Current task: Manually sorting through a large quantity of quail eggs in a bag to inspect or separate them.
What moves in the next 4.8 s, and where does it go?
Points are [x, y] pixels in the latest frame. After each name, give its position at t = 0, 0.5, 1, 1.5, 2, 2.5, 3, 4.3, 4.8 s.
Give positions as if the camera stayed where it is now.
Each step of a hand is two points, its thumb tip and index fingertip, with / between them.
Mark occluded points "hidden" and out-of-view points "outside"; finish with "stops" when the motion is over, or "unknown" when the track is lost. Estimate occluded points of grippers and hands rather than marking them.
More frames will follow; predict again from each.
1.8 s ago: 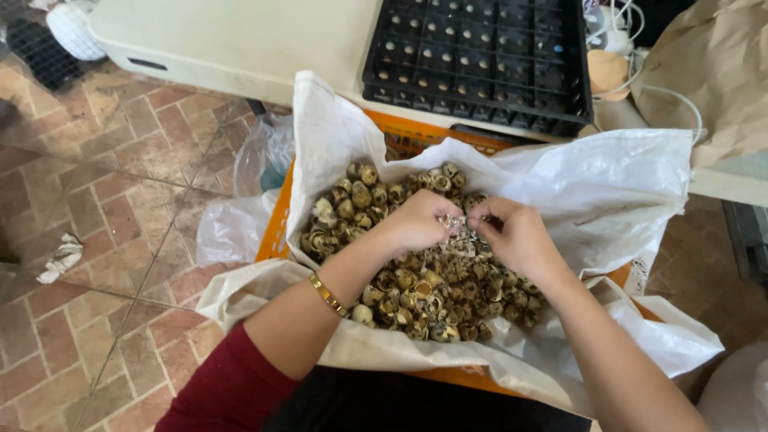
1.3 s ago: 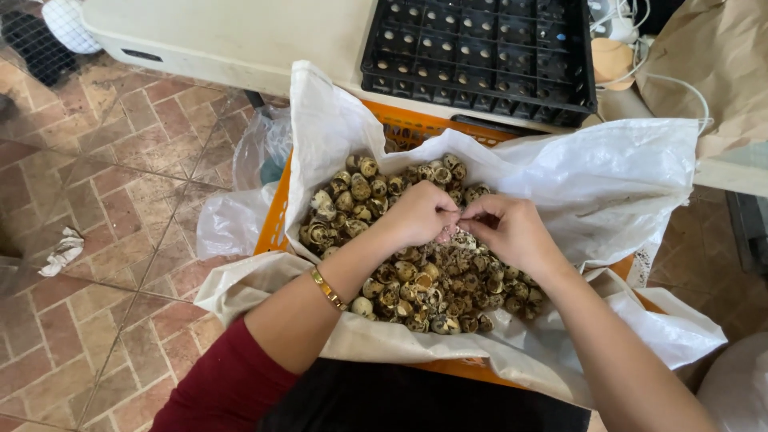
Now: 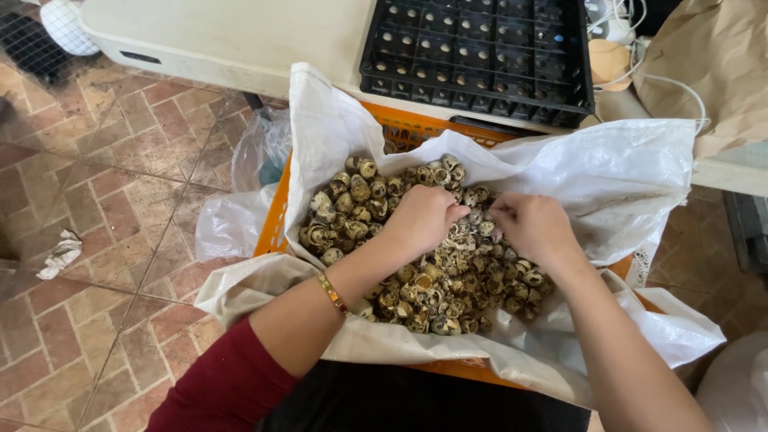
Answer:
speckled quail eggshell: hidden hidden [488, 220] [473, 210] [474, 212] [464, 219] [464, 216] [471, 209] [472, 210]
left hand: [465, 211]/[446, 224] [450, 223]/[438, 233] [463, 211]/[446, 229] [459, 217]/[466, 199] [473, 215]/[470, 215] [475, 216]/[467, 227] [460, 220]/[456, 224] [470, 205]/[469, 202] [475, 201]/[474, 206]
right hand: [492, 215]/[490, 216] [510, 219]/[498, 214] [484, 241]/[492, 221] [478, 219]/[475, 198] [460, 228]/[463, 204] [458, 222]/[460, 213] [459, 225]/[458, 221] [457, 217]/[470, 211] [469, 207]/[467, 206]

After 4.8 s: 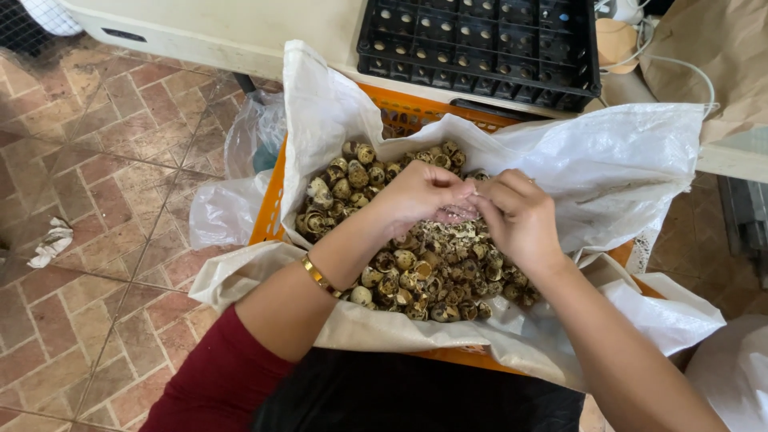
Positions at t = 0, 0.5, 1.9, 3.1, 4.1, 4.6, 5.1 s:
left hand: [476, 186]/[475, 191] [476, 190]/[473, 198] [471, 212]/[466, 231] [484, 185]/[475, 215] [463, 178]/[455, 210] [455, 198]/[465, 196] [474, 202]/[467, 210]
right hand: [470, 193]/[468, 192] [472, 194]/[462, 172] [458, 215]/[487, 227] [462, 204]/[473, 228] [472, 205]/[499, 221] [482, 205]/[469, 198] [464, 218]/[465, 203]

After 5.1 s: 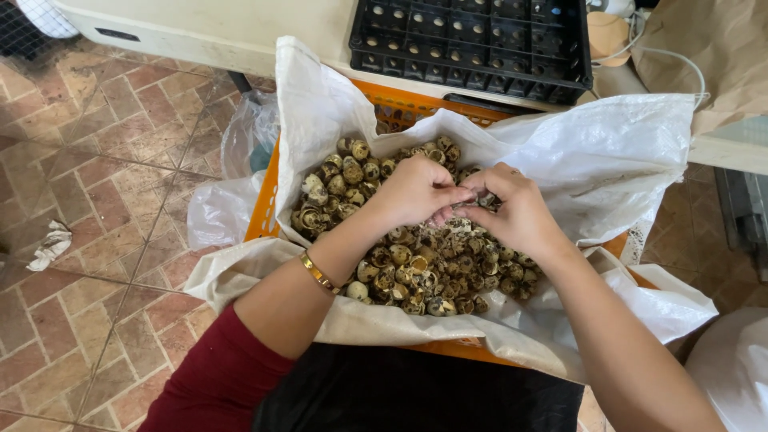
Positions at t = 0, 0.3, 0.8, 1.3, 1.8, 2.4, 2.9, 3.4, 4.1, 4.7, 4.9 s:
speckled quail eggshell: [475, 196] [477, 199] [461, 187] [462, 191] [461, 188] [471, 190] [474, 193] [477, 195] [474, 190] [471, 185] [473, 178]
left hand: [467, 195]/[460, 203] [473, 194]/[451, 207] [453, 188]/[468, 183] [458, 201]/[454, 201] [454, 189]/[458, 203] [463, 190]/[461, 205] [458, 174]/[445, 197] [458, 183]/[456, 178] [458, 183]/[454, 177] [461, 190]/[464, 185] [463, 191]/[468, 184]
right hand: [458, 211]/[458, 195] [453, 214]/[455, 196] [480, 181]/[470, 171] [475, 185]/[463, 177] [466, 198]/[457, 175] [462, 198]/[459, 178] [471, 183]/[479, 201] [458, 194]/[475, 198] [474, 185]/[479, 198] [469, 185]/[468, 184] [473, 183]/[478, 188]

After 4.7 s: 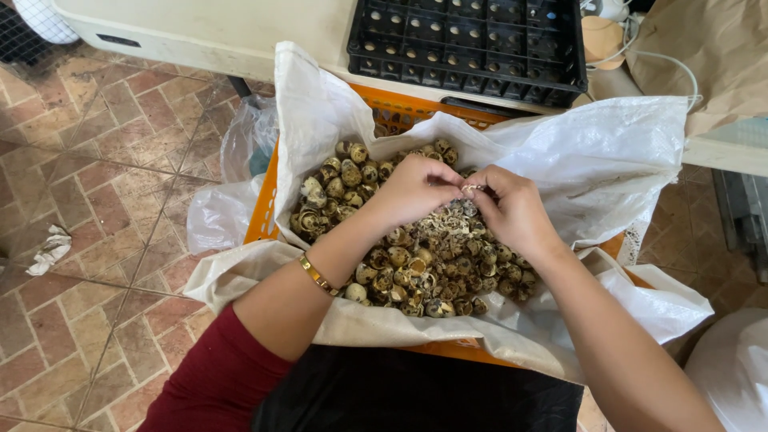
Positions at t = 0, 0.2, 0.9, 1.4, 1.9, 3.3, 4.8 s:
left hand: [460, 193]/[463, 188] [462, 194]/[467, 188] [465, 195]/[464, 190] [460, 196]/[457, 197] [455, 199]/[454, 203] [452, 208]/[452, 187] [455, 188]/[453, 193]
right hand: [468, 188]/[467, 187] [472, 186]/[477, 191] [467, 190]/[469, 191] [469, 193]/[465, 191] [477, 199]/[474, 194] [481, 206]/[477, 199] [459, 235]/[463, 220]

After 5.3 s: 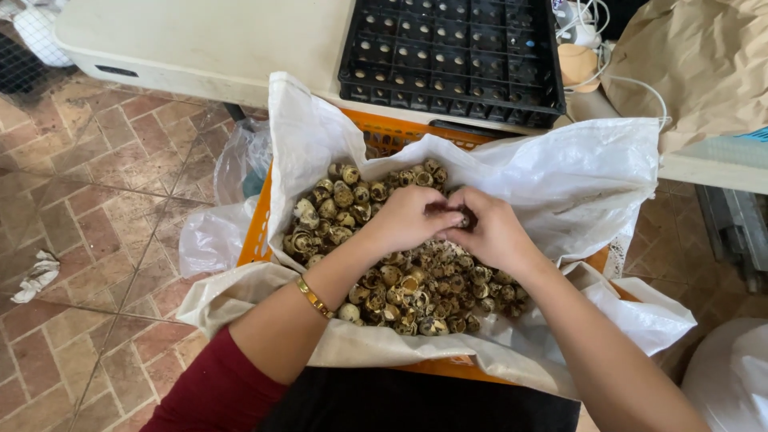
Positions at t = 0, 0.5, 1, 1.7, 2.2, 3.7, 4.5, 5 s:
speckled quail eggshell: [463, 217] [458, 211] [459, 208] [472, 197] [469, 199] hidden hidden hidden
left hand: [463, 225]/[453, 218] [451, 206]/[450, 196] [445, 202]/[448, 196] [426, 186]/[440, 195] [446, 195]/[442, 201] [421, 205]/[424, 195] [455, 215]/[455, 214] [452, 226]/[444, 215]
right hand: [437, 236]/[445, 210] [443, 223]/[451, 195] [450, 217]/[453, 195] [461, 205]/[462, 183] [468, 206]/[460, 194] [465, 199]/[447, 218] [462, 203]/[439, 219] [454, 222]/[441, 221]

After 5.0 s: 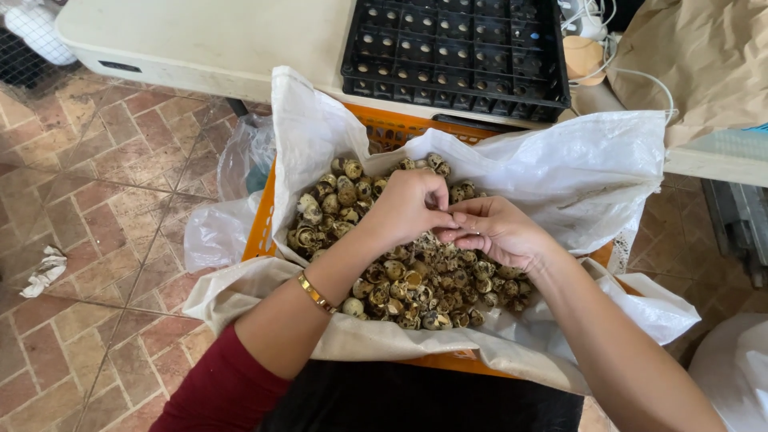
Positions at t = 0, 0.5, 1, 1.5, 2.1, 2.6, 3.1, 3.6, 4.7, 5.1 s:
broken quail eggshell: [454, 220] [452, 216] [451, 213] [449, 210] [467, 208] [460, 198] [455, 204] hidden [461, 217] hidden
left hand: [455, 222]/[447, 211] [459, 233]/[450, 211] [466, 208]/[450, 208] [463, 222]/[449, 206] [459, 212]/[459, 200] [467, 198]/[456, 185] [459, 199]/[457, 205] [470, 221]/[451, 229] [460, 213]/[460, 213] [445, 205]/[450, 209]
right hand: [458, 218]/[444, 216] [453, 223]/[435, 220] [457, 219]/[440, 205] [473, 193]/[442, 196] [455, 230]/[449, 197] [446, 213]/[449, 218] [452, 203]/[452, 207] [443, 228]/[438, 221] [442, 220]/[469, 228] [454, 208]/[460, 213]

